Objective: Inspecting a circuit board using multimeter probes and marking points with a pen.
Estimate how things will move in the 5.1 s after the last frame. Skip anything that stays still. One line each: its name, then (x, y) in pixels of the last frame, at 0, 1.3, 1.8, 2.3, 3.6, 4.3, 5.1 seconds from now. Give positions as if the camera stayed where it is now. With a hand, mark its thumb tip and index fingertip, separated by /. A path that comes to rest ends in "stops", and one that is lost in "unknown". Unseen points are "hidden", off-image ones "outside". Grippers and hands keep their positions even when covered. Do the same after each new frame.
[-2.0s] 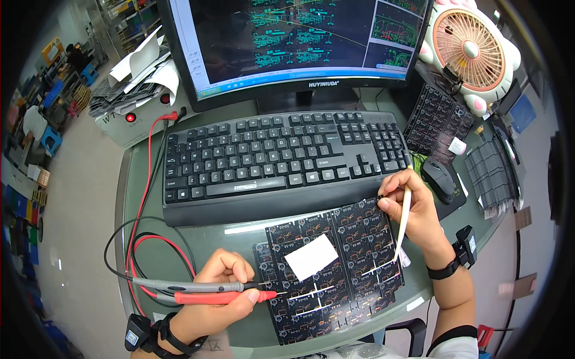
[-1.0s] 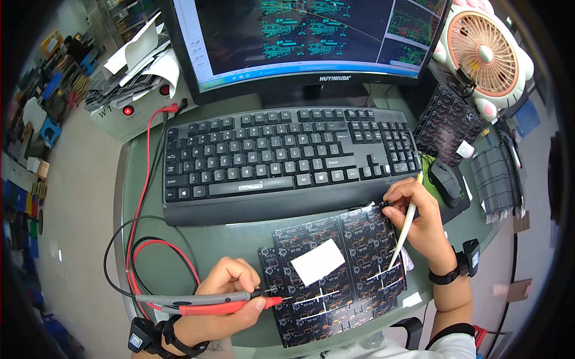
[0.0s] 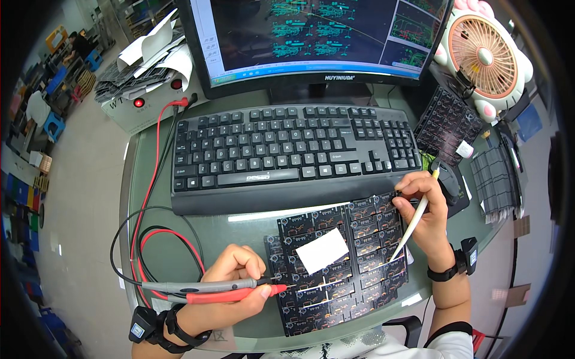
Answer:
red multimeter probe: (232, 295) (231, 296) (230, 295) (209, 268) (199, 224) (244, 308) (285, 247)
gray multimeter probe: (216, 286) (216, 287) (215, 286) (190, 256) (180, 212) (222, 291) (277, 219)
white craft knife: (414, 221) (406, 219) (402, 218) (398, 262) (409, 265) (435, 274) (373, 249)
black circuit board panel with white label: (344, 263) (342, 263) (340, 263) (340, 265) (338, 256) (376, 209) (318, 282)
left hand: (270, 291)/(255, 273) (269, 291)/(253, 273) (269, 290)/(253, 273) (234, 248)/(239, 246) (179, 199)/(226, 195) (202, 273)/(284, 278) (319, 242)/(308, 260)
right hand: (392, 200)/(405, 191) (384, 203)/(394, 191) (383, 204)/(391, 191) (374, 264)/(383, 237) (395, 272)/(386, 254) (418, 241)/(404, 231) (345, 248)/(350, 226)

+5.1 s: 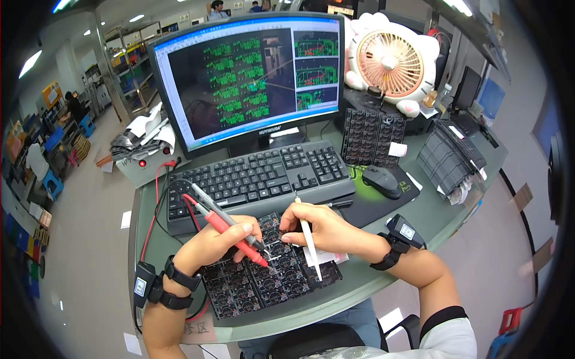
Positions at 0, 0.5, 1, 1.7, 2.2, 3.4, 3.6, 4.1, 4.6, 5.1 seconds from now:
red multimeter probe: (234, 237) (233, 244) (242, 255) (241, 256) (244, 248) (246, 253) stops
gray multimeter probe: (226, 218) (219, 227) (228, 239) (233, 242) (235, 234) stops
white craft knife: (309, 241) (324, 244) (396, 195) (383, 182) (407, 152) (382, 196) stops
black computer mouse: (381, 181) (381, 181) (383, 179) (368, 182) stops
left hand: (252, 229)/(255, 250) (257, 243)/(259, 241) (270, 260)/(264, 249) (266, 257)/(260, 248) (266, 253)/(263, 245) stops
right hand: (284, 242)/(286, 226) (299, 244)/(304, 227) (381, 187)/(386, 171) (372, 172)/(380, 154) (392, 142)/(392, 142) (368, 194)/(369, 173) stops

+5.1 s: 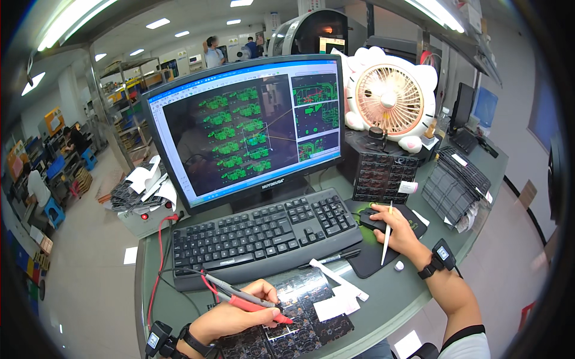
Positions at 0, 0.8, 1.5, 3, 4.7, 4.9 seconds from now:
gray multimeter probe: (242, 294) (246, 288) (226, 261) (352, 292) hidden hidden
white craft knife: (387, 235) (291, 307) (256, 281) (356, 304) hidden hidden
left hand: (280, 308)/(274, 303) (286, 311)/(285, 298) (292, 319)/(287, 311) (281, 320)/(273, 310) (284, 318)/(269, 305) (284, 319)/(270, 305)
right hand: (377, 234)/(374, 218) (260, 309)/(258, 287) (234, 270)/(243, 261) (322, 314)/(330, 305) unknown

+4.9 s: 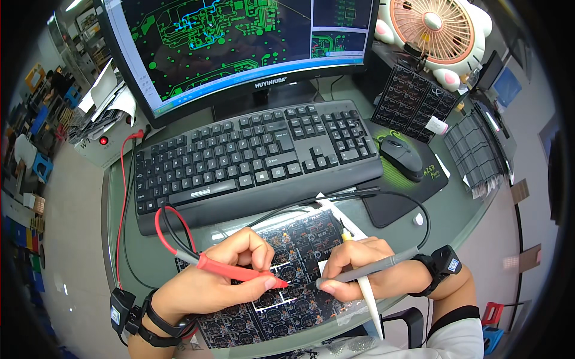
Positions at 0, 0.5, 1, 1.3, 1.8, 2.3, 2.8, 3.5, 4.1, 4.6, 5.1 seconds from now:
red multimeter probe: (237, 273) (238, 273) (239, 273) (240, 278) (242, 285) (247, 282) (239, 280) (240, 278) (242, 279) (241, 277) (238, 274)
gray multimeter probe: hidden (367, 270) (365, 271) (365, 275) (361, 282) (357, 277) (362, 276) (372, 261) (373, 263) (367, 259) (367, 254)
white craft knife: hidden (365, 285) (363, 287) (363, 289) (357, 297) (355, 297) (358, 291) (371, 279) stops
left hand: (277, 287)/(257, 266) (276, 286)/(259, 266) (276, 287)/(259, 268) (277, 290)/(260, 272) (276, 290)/(263, 277) (282, 287)/(264, 276) (276, 288)/(261, 272) (275, 289)/(262, 271) (275, 289)/(262, 271) (277, 289)/(264, 270) (276, 286)/(261, 267)

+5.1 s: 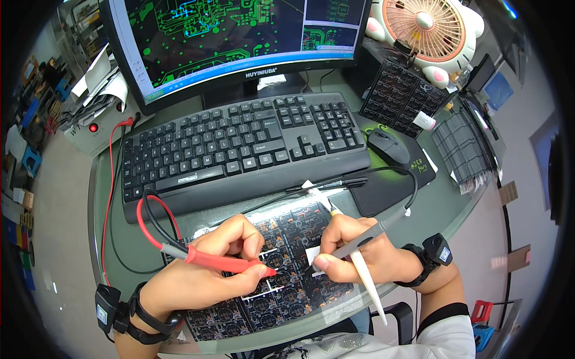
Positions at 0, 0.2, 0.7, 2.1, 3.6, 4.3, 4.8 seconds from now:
red multimeter probe: (225, 263) (227, 264) (226, 255) (196, 302) (105, 264) (169, 256) (158, 275)
gray multimeter probe: (356, 242) (344, 218) (209, 212) (187, 257) (100, 240) (164, 226) (142, 252)
white craft knife: (360, 266) (354, 256) (372, 220) (348, 277) (410, 231) (351, 215) (311, 203)
black circuit board panel with white label: (262, 271) (262, 271) (262, 271) (262, 271) (262, 271) (301, 258) (299, 250)
white paint marker: (332, 209) (334, 211) (337, 214) (351, 250) (387, 188) (306, 132) (295, 173)
white marker cap: hidden hidden (364, 241) (239, 287) hidden hidden (175, 264)
left hand: (263, 276)/(248, 255) (269, 275)/(267, 239) (268, 266)/(255, 249) (231, 310)/(254, 325) (121, 249)/(138, 257) (203, 249)/(199, 252) (137, 226)/(217, 273)
right hand: (314, 264)/(332, 253) (298, 250)/(320, 236) (351, 217)/(355, 198) (304, 277)/(321, 258) (354, 213)/(358, 200) (321, 199)/(305, 159) (277, 203)/(280, 180)

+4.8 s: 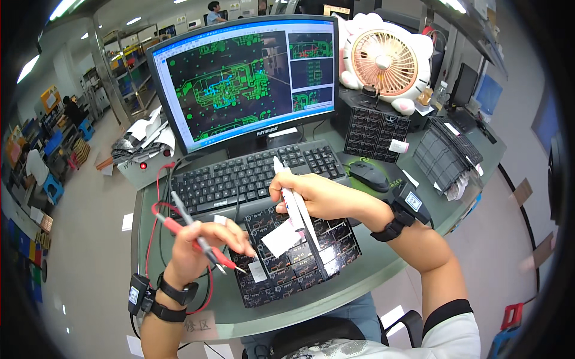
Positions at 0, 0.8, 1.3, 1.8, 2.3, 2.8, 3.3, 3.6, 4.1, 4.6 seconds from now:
red multimeter probe: (202, 246) (223, 259) (223, 258) (229, 262) stops
gray multimeter probe: (195, 231) (224, 241) (227, 242) stops
white craft knife: (299, 211) (316, 270) (314, 271) (314, 217) (295, 225) (353, 219) (327, 280) (324, 283) (323, 287) (321, 286)
white paint marker: (289, 194) (310, 257) (308, 262) (288, 201) (272, 209) (343, 195) (327, 206) stops
white marker cap: (220, 221) (248, 239) (250, 240) (251, 244) (251, 243) (303, 234) (349, 223) stops
left hand: (194, 215)/(239, 249) (239, 251)/(248, 272) (243, 254)/(253, 271) (247, 257)/(253, 273) (247, 257)/(257, 275) (242, 252)/(245, 271) (247, 259)/(250, 273) stops
right hand: (278, 211)/(279, 198) (278, 271)/(292, 261) (279, 272)/(291, 264) (270, 211)/(275, 210) (251, 224)/(266, 226) (337, 205)/(350, 198) (298, 287)/(291, 277) (294, 288)/(288, 277) (293, 287)/(299, 277) (293, 286)/(298, 277)

